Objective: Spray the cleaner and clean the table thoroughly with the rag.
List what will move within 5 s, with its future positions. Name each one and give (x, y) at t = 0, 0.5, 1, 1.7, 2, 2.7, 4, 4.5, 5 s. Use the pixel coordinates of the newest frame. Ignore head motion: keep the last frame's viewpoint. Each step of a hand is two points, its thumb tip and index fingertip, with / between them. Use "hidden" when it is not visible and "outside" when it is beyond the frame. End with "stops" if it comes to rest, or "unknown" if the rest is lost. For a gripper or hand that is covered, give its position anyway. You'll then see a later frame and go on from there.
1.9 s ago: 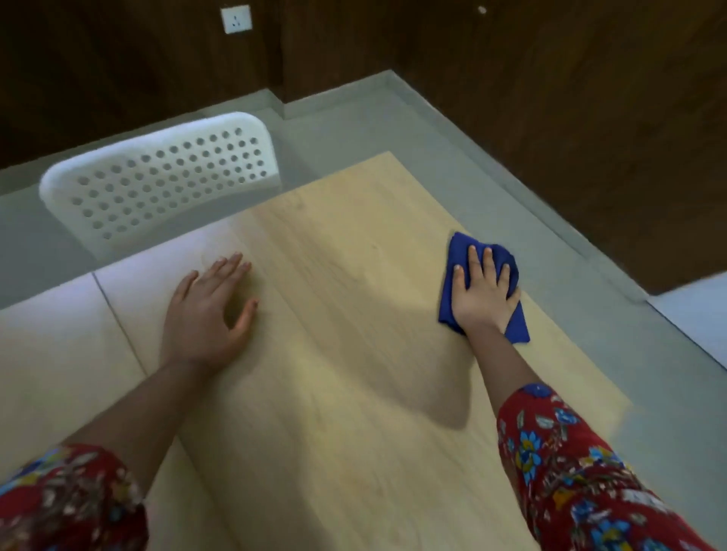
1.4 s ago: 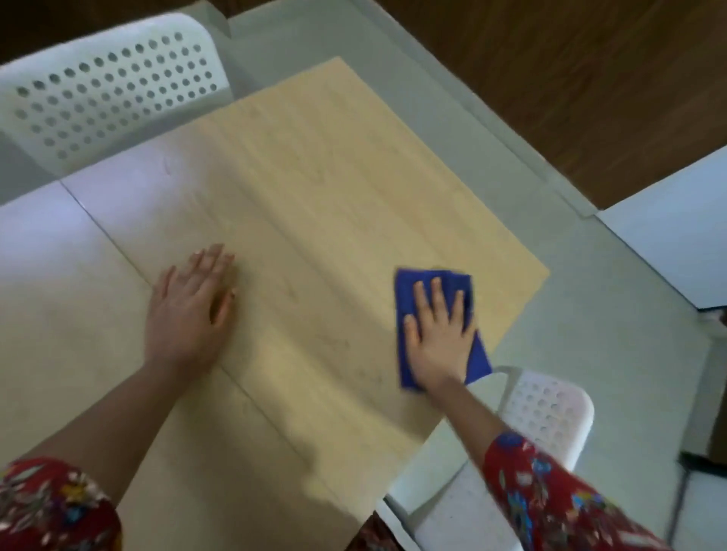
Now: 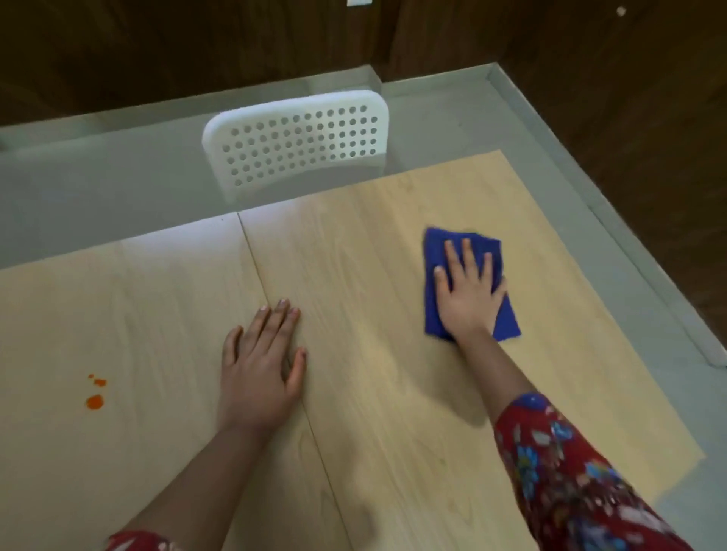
blue rag: (468, 284) (324, 333) (364, 435) (502, 491) (406, 512) (410, 361) (434, 496) stops
clear spray bottle with blue nozzle: hidden outside outside outside outside outside outside (68, 494) outside
left hand: (300, 351)/(293, 312) (263, 347)/(240, 299) (339, 531)/(286, 425) outside/(284, 428) outside/(286, 429) outside/(285, 426) outside (37, 389)/(60, 420) outside
right hand: (440, 270)/(452, 243) (290, 345)/(276, 309) (326, 446)/(315, 397) (466, 486)/(470, 436) (366, 517)/(366, 460) (374, 358)/(381, 319) (175, 542)/(184, 467) (199, 501)/(190, 462) (200, 501)/(189, 462)

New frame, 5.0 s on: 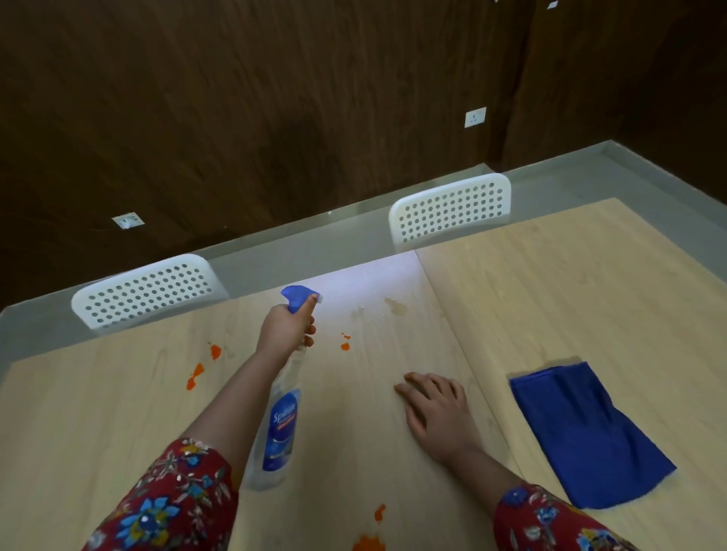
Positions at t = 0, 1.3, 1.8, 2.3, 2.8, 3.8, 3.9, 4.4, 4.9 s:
clear spray bottle with blue nozzle: (282, 395) (267, 494) outside outside outside outside outside outside outside
left hand: (313, 295)/(312, 320) (277, 366)/(283, 393) (340, 453)/(342, 485) (177, 527)/outside outside (377, 529)/outside (363, 514)/(354, 547) outside (37, 543)/outside
right hand: (407, 406)/(398, 385) (408, 411)/(397, 393) (455, 411)/(443, 400) (431, 478)/(444, 442) (416, 497)/(437, 449) (488, 501)/(477, 467) (477, 499)/(465, 468) (290, 512)/(278, 504) (245, 506)/(232, 500)

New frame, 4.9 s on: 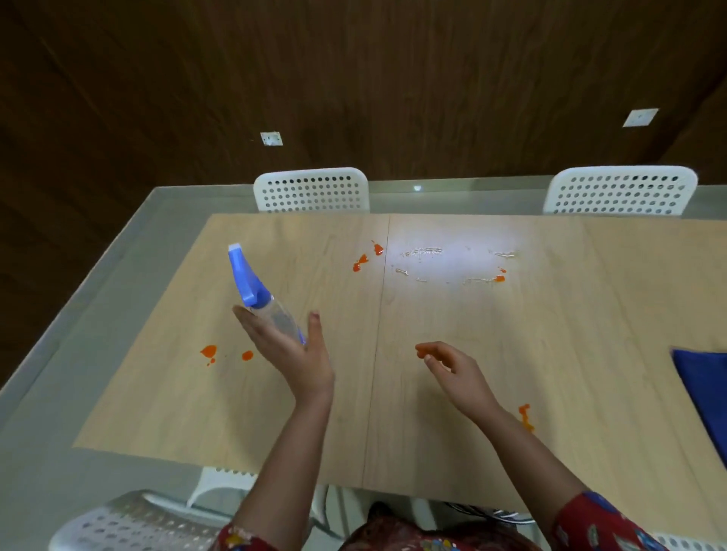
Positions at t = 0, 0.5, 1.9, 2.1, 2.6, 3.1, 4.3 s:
blue rag: (707, 394) (707, 394) (611, 279) (541, 250) (556, 242) (557, 243) (427, 270)
left hand: (311, 310)/(247, 308) (486, 353)/(486, 339) (446, 278)/(440, 259) (447, 276)/(439, 257) (445, 277)/(437, 257) (446, 277)/(437, 256) (374, 288)/(366, 267)
right hand: (427, 355)/(415, 348) (576, 370)/(561, 358) (584, 254)/(591, 237) (522, 232)/(528, 215) (532, 224)/(542, 210) (535, 220)/(548, 208) (404, 264)/(397, 245)

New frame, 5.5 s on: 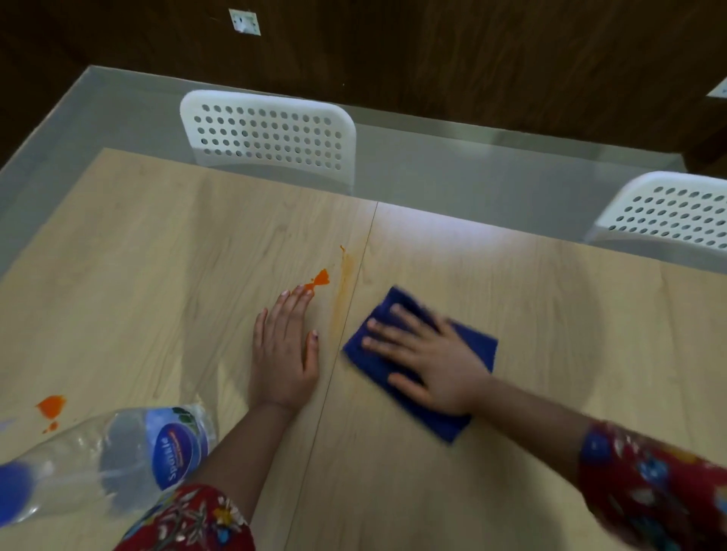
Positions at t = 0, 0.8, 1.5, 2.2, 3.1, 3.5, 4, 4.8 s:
blue rag: (420, 362) (404, 233) (400, 365) (398, 242) (648, 494) (505, 420) (459, 431) (443, 394)
left hand: (312, 330)/(306, 291) (292, 321)/(279, 285) (306, 327)/(300, 290) (321, 333)/(326, 298) (420, 397)/(417, 362) (415, 399)/(415, 353) (301, 435)/(299, 389) (288, 430)/(285, 378)
right hand: (390, 371)/(368, 332) (370, 221)/(376, 192) (367, 380)/(344, 343) (370, 225)/(381, 199) (609, 460)/(629, 424) (468, 402)/(474, 358) (421, 429)/(412, 381) (416, 410)/(388, 378)

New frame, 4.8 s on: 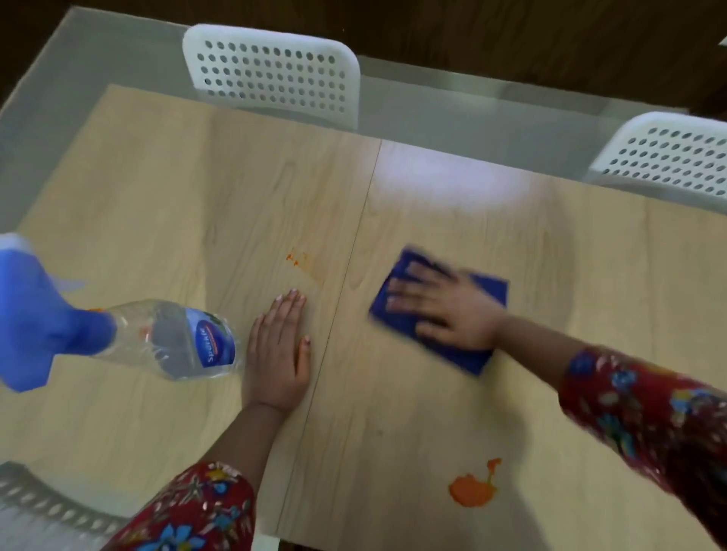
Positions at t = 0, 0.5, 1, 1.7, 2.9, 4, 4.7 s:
blue rag: (440, 309) (449, 374) (522, 393) (640, 413) (470, 399) (406, 333) (344, 509)
left hand: (304, 337)/(300, 295) (308, 338)/(308, 302) (443, 398)/(425, 333) (445, 412)/(428, 338) (311, 425)/(313, 381) (276, 427)/(286, 379) (263, 433)/(278, 393)
right hand: (416, 323)/(391, 297) (417, 389)/(396, 355) (486, 388)/(480, 347) (606, 386)/(620, 352) (432, 380)/(450, 342) (371, 334)/(365, 297) (301, 521)/(292, 472)

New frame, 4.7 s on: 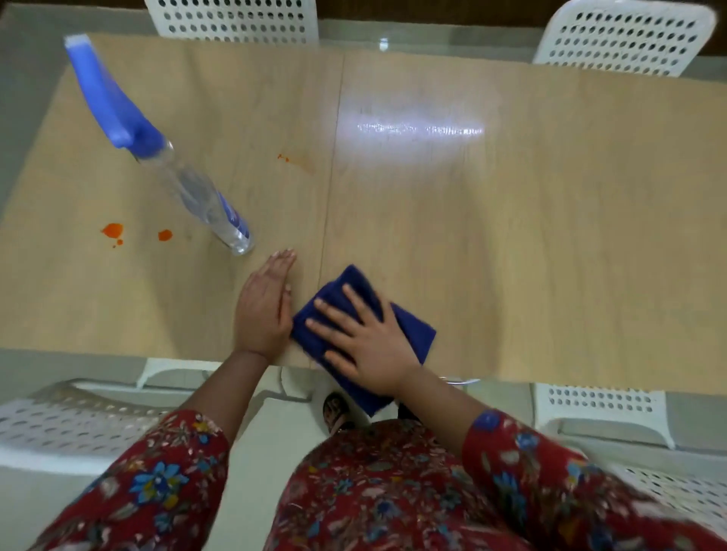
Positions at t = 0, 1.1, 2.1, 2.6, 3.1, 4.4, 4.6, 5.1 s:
blue rag: (363, 337) (603, 349) (606, 291) (588, 241) (531, 189) (424, 134) (442, 214) (373, 292)
left hand: (285, 284)/(291, 255) (379, 334)/(367, 282) (429, 298)/(403, 245) (418, 284)/(380, 229) (400, 245)/(361, 190) (397, 238)/(359, 173) (390, 236)/(348, 172) (348, 358)/(302, 265)
right hand: (329, 351)/(315, 317) (585, 322)/(618, 312) (585, 271)/(604, 251) (568, 219)/(595, 201) (501, 186)/(500, 158) (398, 134)/(395, 108) (413, 220)/(405, 189) (345, 310)/(327, 280)

